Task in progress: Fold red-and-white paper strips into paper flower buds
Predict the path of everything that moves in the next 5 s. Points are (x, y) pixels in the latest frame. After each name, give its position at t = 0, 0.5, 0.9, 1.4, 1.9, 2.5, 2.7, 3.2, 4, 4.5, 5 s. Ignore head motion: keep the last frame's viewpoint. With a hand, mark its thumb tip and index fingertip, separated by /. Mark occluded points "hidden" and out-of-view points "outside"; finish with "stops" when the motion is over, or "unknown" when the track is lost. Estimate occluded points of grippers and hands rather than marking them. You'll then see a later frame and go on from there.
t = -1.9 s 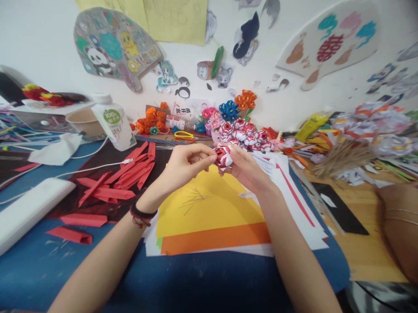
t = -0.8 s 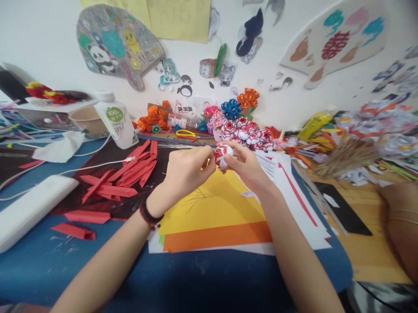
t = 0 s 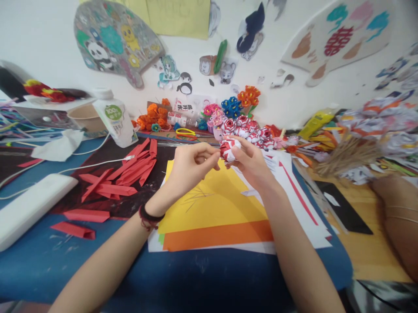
left hand: (221, 154)/(221, 160) (223, 154)/(214, 157) (219, 153)/(217, 156) (211, 156)/(211, 161) (218, 159)/(214, 166) (217, 156)/(217, 157) (218, 155)/(218, 155) (220, 157)/(217, 157) (216, 157)/(216, 158) (215, 158)/(210, 168) (219, 154)/(218, 157)
right hand: (230, 147)/(225, 139) (230, 149)/(223, 141) (229, 149)/(223, 140) (220, 155)/(218, 144) (219, 160)/(218, 145) (220, 159)/(219, 144) stops

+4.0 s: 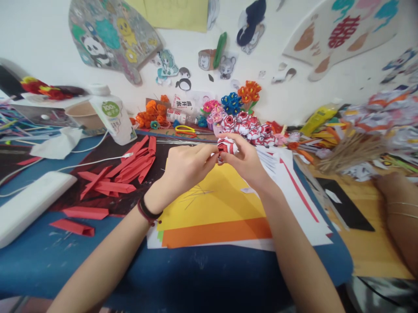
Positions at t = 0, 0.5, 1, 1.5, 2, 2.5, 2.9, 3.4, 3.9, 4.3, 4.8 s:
red-and-white paper flower bud: (227, 147) (225, 148) (227, 148) (225, 151) (226, 151) (226, 153) (226, 154) (226, 155) (224, 157) (223, 157) (219, 152)
left hand: (215, 153)/(214, 154) (213, 155)/(209, 164) (217, 150)/(216, 153) (219, 155)/(216, 157) (219, 154)/(217, 157) (219, 154)/(218, 158) (218, 155)/(217, 158) (218, 158)/(219, 161) (215, 160)/(216, 163) (214, 157)/(214, 159) (210, 150)/(209, 153)
right hand: (218, 154)/(218, 138) (217, 156)/(217, 139) (218, 155)/(220, 138) (216, 159)/(217, 140) (218, 161)/(218, 139) (216, 161)/(215, 143) (216, 161)/(214, 142) (216, 161)/(215, 142) (215, 165)/(210, 146) (214, 172)/(212, 141) (212, 167)/(213, 139)

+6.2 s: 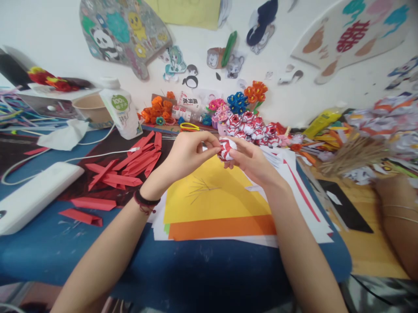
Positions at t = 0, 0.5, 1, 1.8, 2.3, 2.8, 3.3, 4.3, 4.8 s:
left hand: (220, 149)/(218, 150) (214, 147)/(213, 149) (216, 142)/(216, 143) (218, 144)/(217, 145) (219, 147)/(219, 147) (218, 148)/(219, 146) (220, 149)/(218, 150) (219, 149)/(217, 151) (220, 136)/(214, 138)
right hand: (228, 151)/(221, 138) (223, 152)/(223, 142) (227, 149)/(225, 139) (228, 150)/(224, 139) (226, 151)/(224, 140) (226, 151)/(224, 141) (224, 154)/(223, 142) (225, 164)/(221, 133) (228, 160)/(220, 134)

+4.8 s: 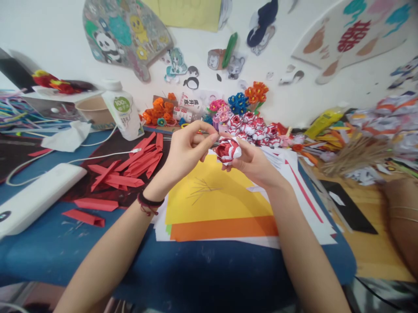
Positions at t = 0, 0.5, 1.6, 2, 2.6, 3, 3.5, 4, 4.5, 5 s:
left hand: (221, 137)/(215, 139) (221, 151)/(221, 152) (216, 147)/(215, 149) (217, 151)/(218, 153) (220, 152)/(221, 155) (218, 156)/(218, 158) (220, 153)/(218, 156) (221, 154)/(218, 156) (226, 150)/(221, 153) (227, 148)/(220, 152)
right hand: (229, 161)/(221, 134) (231, 159)/(221, 135) (230, 152)/(219, 151) (231, 152)/(221, 154) (230, 154)/(218, 147) (227, 156)/(216, 150) (230, 155)/(218, 151) (230, 156)/(218, 152) (229, 159)/(218, 139) (228, 163)/(218, 141)

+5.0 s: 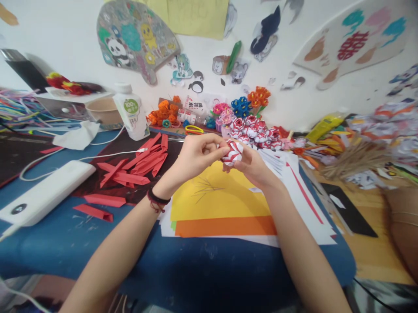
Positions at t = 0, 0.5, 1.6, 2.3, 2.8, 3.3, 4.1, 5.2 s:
left hand: (231, 149)/(225, 152) (224, 152)/(225, 154) (223, 156)/(218, 162) (223, 152)/(224, 156) (226, 156)/(224, 159) (228, 156)/(225, 157) (232, 158)/(222, 158) (234, 155)/(226, 157)
right hand: (232, 163)/(223, 142) (236, 155)/(222, 147) (230, 158)/(223, 153) (232, 156)/(223, 150) (232, 158)/(223, 150) (230, 160)/(222, 151) (233, 158)/(225, 156) (234, 158)/(225, 155)

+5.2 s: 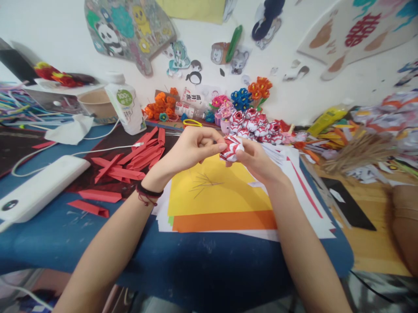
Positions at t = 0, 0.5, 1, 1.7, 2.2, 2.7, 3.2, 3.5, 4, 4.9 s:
red-and-white paper flower bud: (231, 149) (233, 146) (233, 148) (231, 140) (230, 137) (232, 140) stops
left hand: (233, 148)/(225, 150) (228, 143)/(222, 150) (233, 149)/(230, 135) (233, 155)/(227, 129) (231, 148)/(225, 128) (230, 148)/(226, 132) (231, 148)/(227, 132) (232, 148)/(227, 135) (235, 150)/(228, 137) (237, 151)/(226, 134)
right hand: (233, 151)/(223, 148) (234, 153)/(221, 139) (235, 163)/(223, 139) (235, 147)/(223, 135) (236, 142)/(228, 121) (232, 142)/(227, 126) (234, 143)/(228, 125) (235, 143)/(228, 126) (236, 143)/(228, 127) (238, 145)/(230, 130)

